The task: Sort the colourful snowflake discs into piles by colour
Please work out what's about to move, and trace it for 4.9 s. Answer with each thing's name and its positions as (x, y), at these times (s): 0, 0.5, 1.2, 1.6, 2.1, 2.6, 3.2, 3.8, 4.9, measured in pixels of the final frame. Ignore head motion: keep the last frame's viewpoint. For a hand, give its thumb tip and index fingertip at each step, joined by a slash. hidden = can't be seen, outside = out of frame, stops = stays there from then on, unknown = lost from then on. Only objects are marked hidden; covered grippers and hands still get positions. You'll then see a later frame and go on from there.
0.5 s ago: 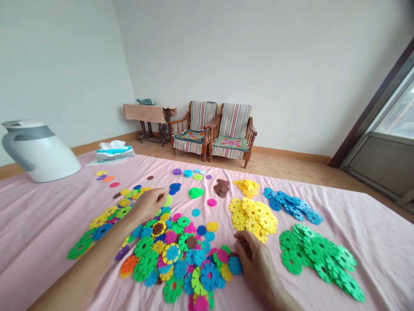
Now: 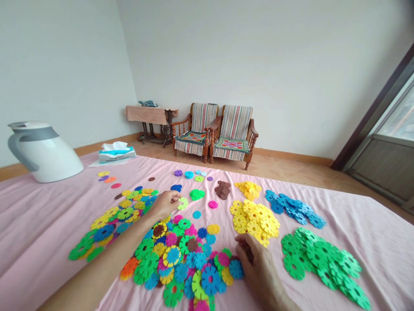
small lime green disc: (183, 204) (189, 190) (196, 175) (198, 176) stops
large green snowflake disc: (184, 225) (184, 225) (184, 225) (184, 225) (184, 225) (184, 225) (185, 223) (208, 228) (305, 234)

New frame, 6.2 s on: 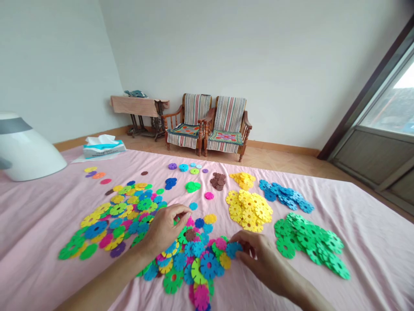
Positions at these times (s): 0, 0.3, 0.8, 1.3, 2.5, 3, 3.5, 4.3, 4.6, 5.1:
small light blue disc: (234, 250) (235, 253) (234, 239) (198, 204) (194, 205) stops
small light blue disc: (208, 228) (208, 228) (208, 228) (208, 228) (208, 223) (198, 208) stops
small pink disc: hidden hidden hidden hidden hidden (219, 245) (219, 245) (212, 200) stops
left hand: (190, 215)/(193, 217) (190, 217)/(195, 215) (196, 223)/(200, 215) (189, 228)/(190, 232) (185, 227)/(184, 236) (184, 227)/(183, 236) (185, 227)/(181, 237) (184, 227)/(181, 235) (184, 227)/(181, 236) (187, 225)/(184, 234)
right hand: (241, 252)/(234, 251) (240, 258)/(232, 255) (234, 238)/(236, 248) (202, 202)/(201, 206) (210, 222)/(211, 221) (202, 201)/(199, 201) (226, 236)/(221, 233) (216, 199)/(215, 199) (215, 201)/(213, 201) (223, 257)/(215, 253)

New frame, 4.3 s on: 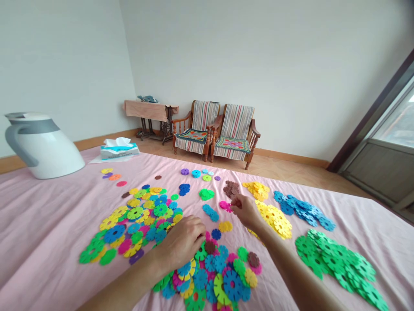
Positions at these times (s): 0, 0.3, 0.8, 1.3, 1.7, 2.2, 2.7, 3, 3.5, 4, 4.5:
large blue snowflake disc: (233, 285) (233, 285) (233, 285) (232, 287) (229, 290) (238, 273) (229, 265) (225, 261) (218, 255) (220, 253) hidden
large lime green snowflake disc: (221, 290) (221, 290) (221, 290) (221, 290) (221, 290) (227, 267) hidden hidden hidden hidden hidden
left hand: (204, 235)/(201, 244) (203, 236)/(201, 245) (206, 234)/(203, 243) (206, 232)/(206, 241) (206, 233)/(205, 241) (208, 232)/(208, 240) (206, 226)/(209, 230) (205, 225)/(208, 228) (195, 215)/(200, 215) (189, 210)/(192, 211) (190, 211)/(193, 212)
right hand: (233, 208)/(232, 208) (232, 210)/(230, 210) (247, 272)/(238, 267) (245, 283)/(230, 276) (242, 287)/(228, 276) (233, 277)/(223, 265) (209, 290)/(203, 286) (230, 268)/(222, 271) (228, 269)/(219, 270) (216, 263)/(213, 251) (223, 254)/(216, 252)

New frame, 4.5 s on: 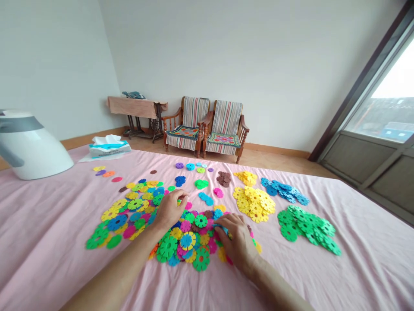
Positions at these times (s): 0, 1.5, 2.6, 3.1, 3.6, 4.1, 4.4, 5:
large green snowflake disc: (201, 221) (199, 221) (291, 217) hidden hidden hidden hidden hidden
left hand: (186, 197)/(189, 198) (193, 207)/(198, 208) stops
right hand: (217, 228)/(211, 227) (201, 230)/(195, 219) (285, 207)/(283, 206) (236, 244)/(231, 233) (235, 243)/(233, 234) (234, 242)/(231, 231) (233, 233)/(232, 231) (305, 217)/(304, 217)

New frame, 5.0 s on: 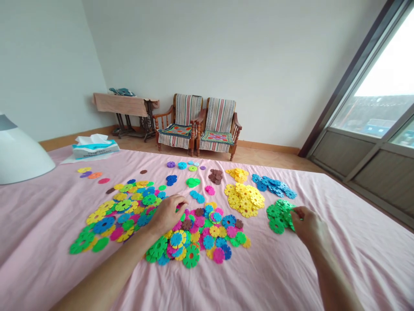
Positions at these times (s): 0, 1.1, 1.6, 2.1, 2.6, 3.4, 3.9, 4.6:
large lime green snowflake disc: hidden (177, 234) (177, 234) (180, 227) (175, 216) (208, 218) (210, 218) (206, 230)
left hand: (185, 205)/(189, 206) (167, 233)/(171, 232) (166, 225)/(174, 220) (179, 234)/(180, 235) (183, 214)/(184, 221) (206, 215)/(210, 217) (212, 221)/(216, 220) (209, 235)/(214, 224)
right hand: (292, 211)/(291, 211) (209, 241)/(206, 240) (216, 232)/(216, 241) (212, 227)/(210, 215) (219, 223)/(214, 215) (218, 215)/(216, 218) (214, 218)/(213, 218) (215, 222)/(215, 221)

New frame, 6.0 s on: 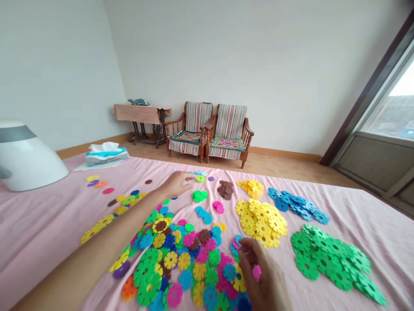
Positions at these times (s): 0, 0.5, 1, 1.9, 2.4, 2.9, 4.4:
large yellow snowflake disc: (161, 225) (164, 225) (179, 236) (218, 255) (265, 216) (263, 216) hidden
small brown disc: (161, 225) (163, 225) (178, 235) (197, 243) (195, 241) (200, 250) hidden
left hand: (193, 185)/(197, 180) (160, 236)/(168, 227) (181, 242)/(183, 234) (218, 249)/(213, 249) (206, 240)/(208, 245) (212, 260)/(214, 258) (151, 217)/(153, 219)
right hand: (240, 252)/(238, 247) (238, 254)/(235, 252) (241, 251)/(237, 253) (230, 265)/(224, 261) (265, 217)/(264, 220) (263, 220)/(260, 220) (244, 250)/(240, 249)

